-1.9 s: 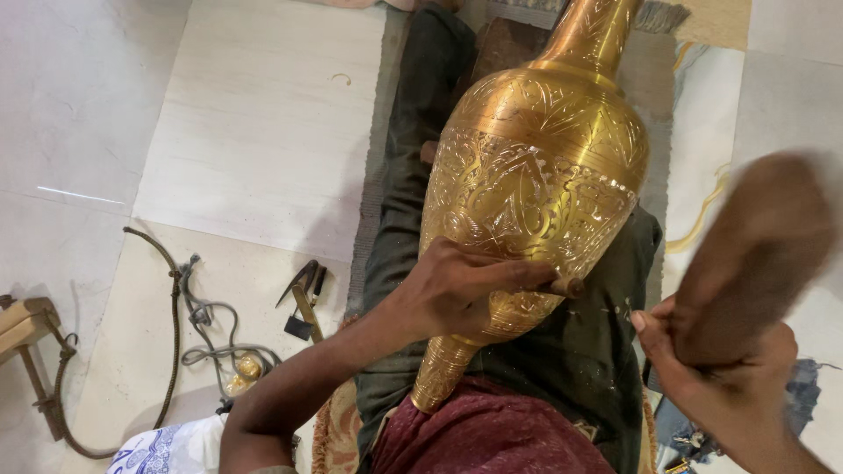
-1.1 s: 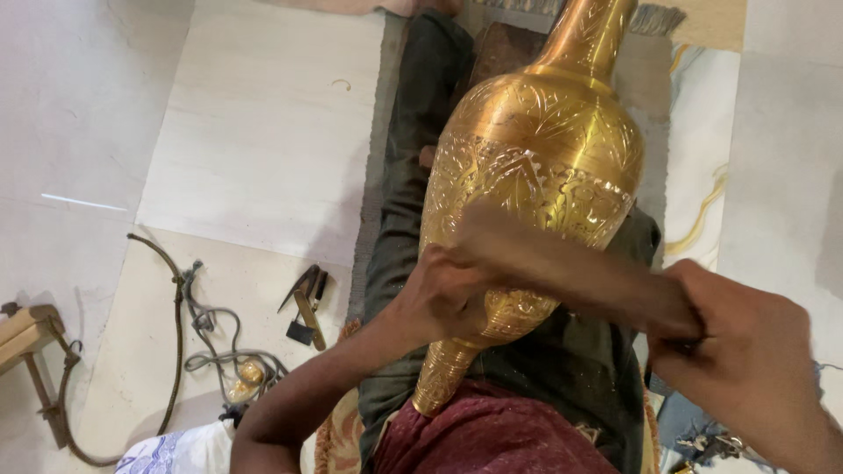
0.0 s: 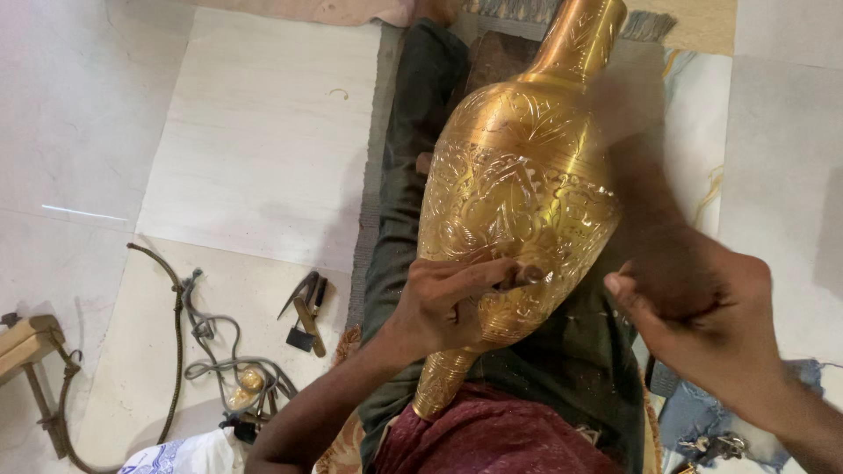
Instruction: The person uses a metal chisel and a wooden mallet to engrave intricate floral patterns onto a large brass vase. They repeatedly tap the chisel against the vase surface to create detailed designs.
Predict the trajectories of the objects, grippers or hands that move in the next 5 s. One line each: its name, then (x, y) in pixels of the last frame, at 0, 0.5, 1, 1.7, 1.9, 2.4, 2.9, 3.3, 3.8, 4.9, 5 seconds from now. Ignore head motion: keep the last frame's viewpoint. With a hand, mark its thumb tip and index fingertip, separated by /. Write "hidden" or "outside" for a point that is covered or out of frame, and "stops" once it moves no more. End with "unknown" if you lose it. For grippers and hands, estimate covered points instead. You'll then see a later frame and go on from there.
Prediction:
wooden mallet stick: (652, 204) (545, 264) (531, 260) (519, 251) (510, 259) (497, 259) (491, 246) (735, 201) (624, 328) (586, 211) (548, 235)
metal chisel: (523, 275) hidden hidden hidden hidden hidden hidden (437, 258) (491, 249) (527, 269) (515, 274)
left hand: (468, 286)/(504, 266) (467, 286)/(501, 267) (478, 286)/(508, 270) (462, 285)/(494, 263) (462, 285)/(494, 259) (462, 281)/(495, 268) (468, 286)/(483, 272) (460, 273)/(437, 242) (481, 272)/(486, 236) (482, 270)/(514, 262) (486, 265)/(519, 265)
right hand: (624, 303)/(628, 267) (641, 322)/(643, 274) (638, 320)/(648, 278) (641, 314)/(642, 266) (621, 300)/(626, 251) (629, 303)/(632, 259) (619, 293)/(629, 253) (608, 273)/(622, 272) (561, 370)/(582, 343) (643, 297)/(640, 261) (655, 296)/(649, 259)

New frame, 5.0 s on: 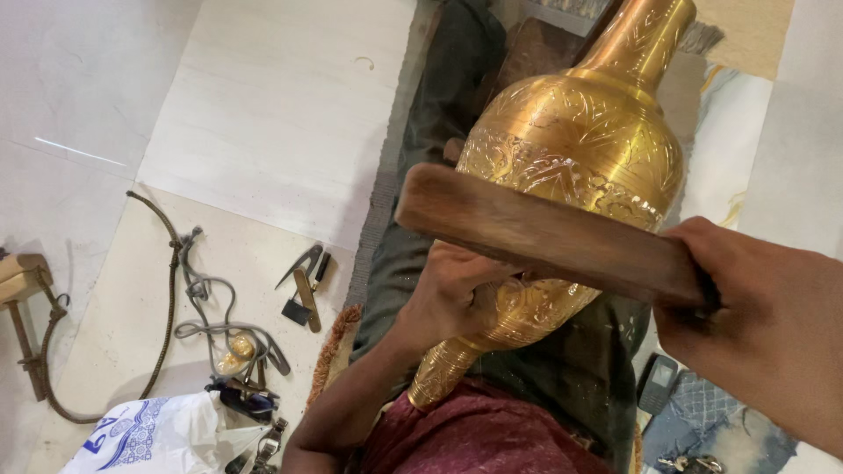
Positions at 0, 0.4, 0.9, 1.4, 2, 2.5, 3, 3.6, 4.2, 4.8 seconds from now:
wooden mallet stick: (564, 241) (587, 252) (701, 264) (659, 296) (617, 288) (606, 271) (643, 301) (611, 344) (635, 406) outside
metal chisel: (524, 275) (528, 276) (524, 206) (545, 242) (455, 281) (433, 242) (544, 238) (578, 318) (582, 346) (574, 343)
left hand: (495, 263)/(530, 267) (499, 264)/(542, 262) (526, 246)/(536, 188) (526, 271)/(544, 222) (484, 297)/(460, 268) (466, 261)/(445, 228) (532, 266)/(564, 221) (560, 285)/(615, 326) (552, 306)/(597, 344) (561, 296)/(586, 337)
right hand: (664, 316)/(664, 278) (667, 335)/(671, 296) (621, 339)/(637, 327) (583, 351)/(596, 341) (568, 335)/(582, 325) (558, 329)/(575, 315) (557, 334)/(572, 331) (549, 377)/(571, 381) (580, 354)/(588, 366) (596, 365)/(594, 374)

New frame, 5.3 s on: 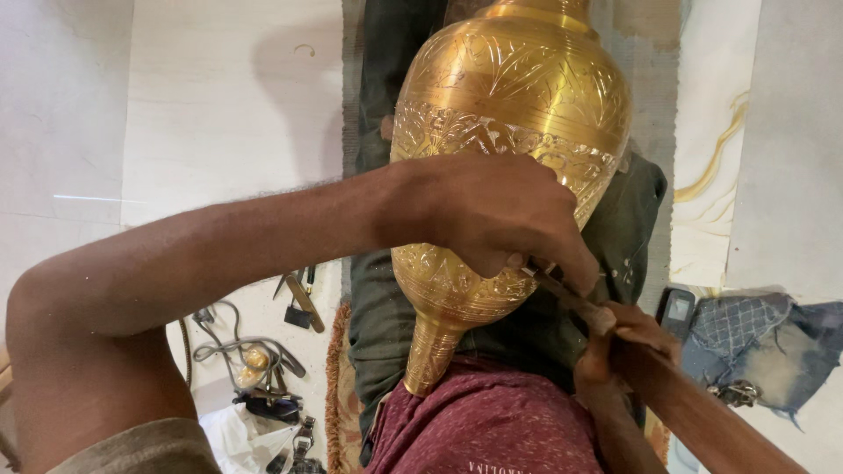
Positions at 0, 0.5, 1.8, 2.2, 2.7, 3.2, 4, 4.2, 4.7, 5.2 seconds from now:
wooden mallet stick: (698, 411) (699, 408) (664, 366) (724, 404) (680, 313) (675, 287) (738, 377) (735, 380) (656, 322) (711, 406)
metal chisel: (570, 298) (571, 299) (569, 298) (571, 297) (595, 271) (589, 260) (576, 277) (576, 278) (574, 288) (573, 294)
left hand: (548, 255)/(588, 295) (552, 253)/(577, 288) (547, 249)/(587, 294) (530, 246)/(579, 285) (524, 228)/(604, 257) (525, 231)/(603, 250) (515, 232)/(590, 265) (517, 229)/(594, 267) (520, 232)/(587, 269) (527, 240)/(586, 280)
right hand: (607, 310)/(610, 318) (610, 310)/(618, 318) (625, 323)/(638, 332) (632, 324)/(648, 335) (575, 327)/(588, 326) (582, 321)/(596, 318) (618, 313)/(631, 325) (619, 319)/(621, 329) (613, 324)/(619, 325) (610, 319)/(619, 329)

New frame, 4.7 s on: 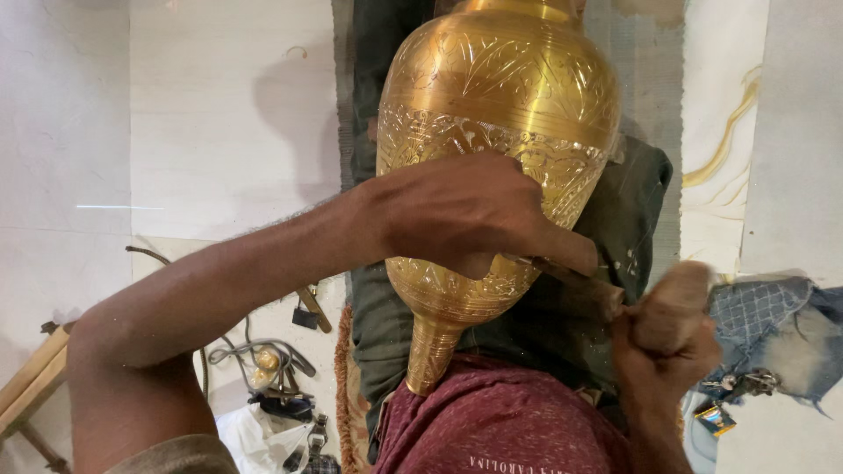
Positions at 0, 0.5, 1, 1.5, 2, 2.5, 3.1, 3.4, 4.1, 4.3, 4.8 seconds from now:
wooden mallet stick: (669, 309) (729, 394) (635, 334) (701, 390) (657, 326) (648, 319) (667, 271) (727, 333) (743, 393) (667, 329) (685, 285)
metal chisel: (576, 282) (575, 288) (574, 294) (570, 300) (583, 278) (576, 284) (567, 270) (571, 269) (579, 290) (583, 287) (597, 246)
left hand: (519, 226)/(588, 262) (526, 234)/(588, 274) (540, 239)/(593, 278) (550, 245)/(589, 291) (524, 234)/(602, 268) (510, 233)/(590, 262) (488, 234)/(577, 248) (503, 231)/(578, 244) (531, 230)/(602, 275) (533, 231)/(605, 275) (502, 235)/(600, 234)
right hand: (624, 313)/(630, 314) (621, 308)/(631, 318) (609, 322)/(624, 327) (609, 319)/(624, 323) (618, 317)/(637, 345) (609, 316)/(620, 334) (612, 297)/(640, 287) (664, 314)/(696, 300) (645, 311)/(664, 327) (615, 314)/(641, 309) (573, 304)/(588, 305)

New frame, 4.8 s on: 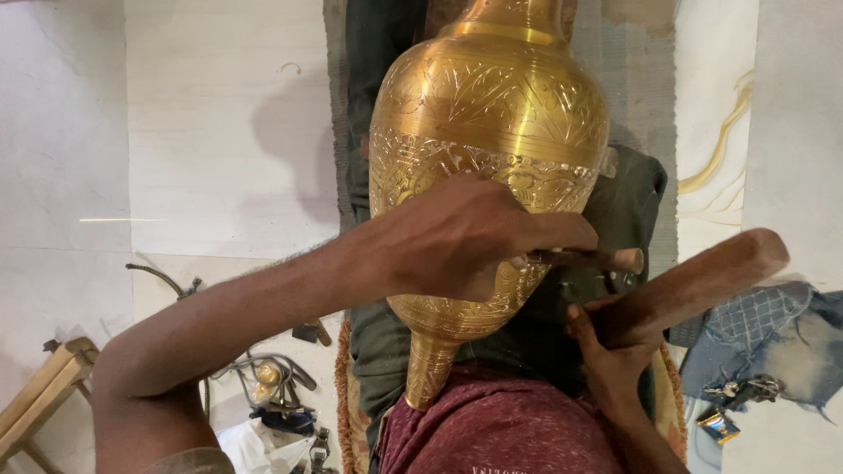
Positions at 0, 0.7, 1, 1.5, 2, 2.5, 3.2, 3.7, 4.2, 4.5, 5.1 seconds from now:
wooden mallet stick: (685, 290) (659, 328) (730, 394) (643, 270) (633, 162) (442, 171) (428, 228) (567, 121) (830, 248) outside (693, 193)
metal chisel: (593, 258) (580, 293) (583, 298) (456, 205) (436, 230) (458, 238) (496, 228) (526, 220) (610, 250) (615, 279) (522, 252)
left hand: (499, 247)/(595, 247) (510, 242)/(589, 274) (517, 239)/(598, 272) (464, 229)/(457, 182) (459, 242)/(433, 219) (477, 252)/(448, 223) (492, 251)/(479, 231) (499, 239)/(515, 209) (539, 234)/(625, 242) (548, 236)/(631, 268) (492, 248)/(510, 198)
right hand: (573, 311)/(589, 311) (619, 322)/(639, 335) (614, 321)/(634, 329) (569, 316)/(590, 311) (619, 263)/(650, 241) (612, 207)/(567, 129) (571, 195)/(510, 130) (747, 213)/(734, 165) (737, 324)/(761, 321) (736, 319)/(754, 341) (731, 215)/(765, 201)

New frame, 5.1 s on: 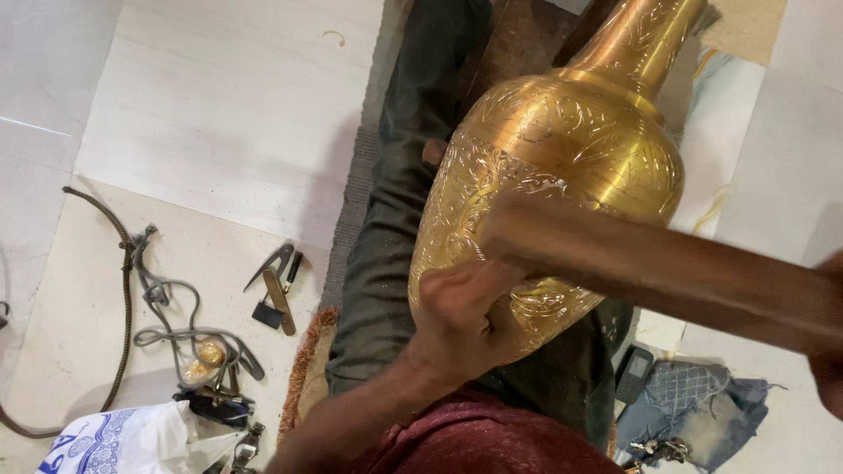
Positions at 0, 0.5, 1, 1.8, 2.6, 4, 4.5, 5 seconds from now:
wooden mallet stick: (672, 274) (586, 221) (490, 214) (511, 263) (497, 251) (398, 235) (492, 271) (493, 272)
metal chisel: (535, 291) (476, 257) (473, 277) hidden hidden hidden hidden hidden
left hand: (502, 280)/(543, 239) (510, 276)/(482, 244) (489, 286)/(483, 270) (494, 306)/(500, 282) (494, 288)/(503, 277) (479, 293)/(492, 276) (480, 291)/(496, 271) (489, 284)/(504, 275)
right hand: (698, 301)/(727, 296) (677, 297)/(678, 247) (664, 267)/(638, 199) (690, 290)/(667, 238) (706, 296)/(676, 236) (670, 309)/(646, 248) (701, 319)/(680, 263) (693, 320)/(665, 250)

